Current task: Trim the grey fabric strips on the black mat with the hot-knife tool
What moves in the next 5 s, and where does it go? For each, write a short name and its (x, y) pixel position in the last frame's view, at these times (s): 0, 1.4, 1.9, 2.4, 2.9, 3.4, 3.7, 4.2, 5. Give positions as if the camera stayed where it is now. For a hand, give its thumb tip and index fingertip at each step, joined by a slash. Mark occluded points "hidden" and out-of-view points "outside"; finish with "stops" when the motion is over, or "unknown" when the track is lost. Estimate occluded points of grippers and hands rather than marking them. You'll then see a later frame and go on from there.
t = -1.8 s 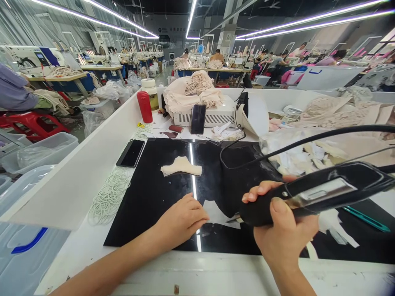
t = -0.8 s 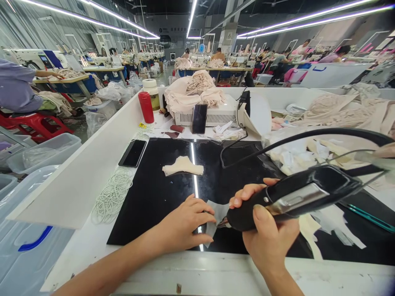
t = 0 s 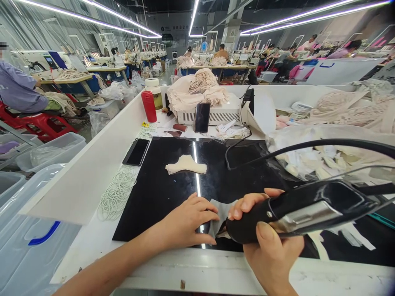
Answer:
black hot-knife tool: (299, 214) (310, 180) (306, 181) (312, 166) (348, 168) stops
translucent grey fabric piece: (218, 214) (218, 213) (217, 215) (209, 212) (201, 204) (189, 166) (186, 164) stops
left hand: (214, 248)/(225, 222) (215, 246)/(223, 222) (210, 221)/(216, 210) (202, 207)/(203, 211) (201, 199)/(200, 201) (186, 168)/(186, 159) (181, 160)/(185, 152) (187, 166)/(188, 160) (275, 232)/(288, 228)
right hand: (257, 215)/(267, 193) (275, 177)/(294, 168) (273, 177)/(291, 169) (299, 190)/(351, 176) (212, 198)/(210, 198) (199, 170)/(198, 173) (192, 160)/(191, 166) (204, 222)/(203, 222) (306, 232)/(296, 237)

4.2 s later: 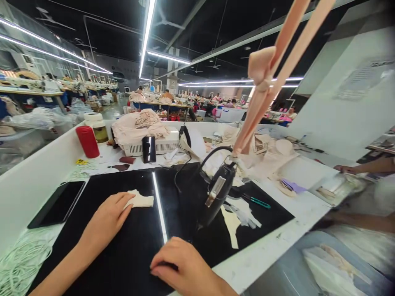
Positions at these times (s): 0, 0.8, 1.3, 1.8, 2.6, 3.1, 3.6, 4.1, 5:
translucent grey fabric piece: (242, 210) (242, 210) (242, 210) (242, 210) (242, 210) (228, 229) (193, 255) (180, 263) (163, 260)
left hand: (132, 205)/(135, 197) (217, 245)/(223, 237) (223, 251)/(227, 238) (225, 254)/(227, 245) (224, 251)/(225, 242) (216, 226)/(223, 240) (197, 246)/(191, 249) (182, 247)/(178, 251) (165, 243)/(165, 245)
right hand: (152, 269)/(151, 270) (233, 235)/(230, 242) (234, 236)/(228, 226) (234, 219)/(234, 224) (268, 170)/(264, 171) (252, 221)/(239, 214) (209, 244)/(201, 232) (198, 255)/(193, 250) (191, 255)/(183, 251)

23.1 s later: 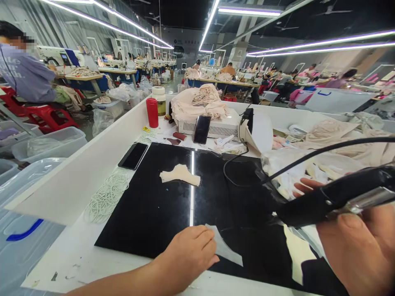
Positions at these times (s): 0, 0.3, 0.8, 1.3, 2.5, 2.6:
black hot-knife tool: hidden (308, 202) (283, 202) (281, 202) (268, 199) (269, 200)

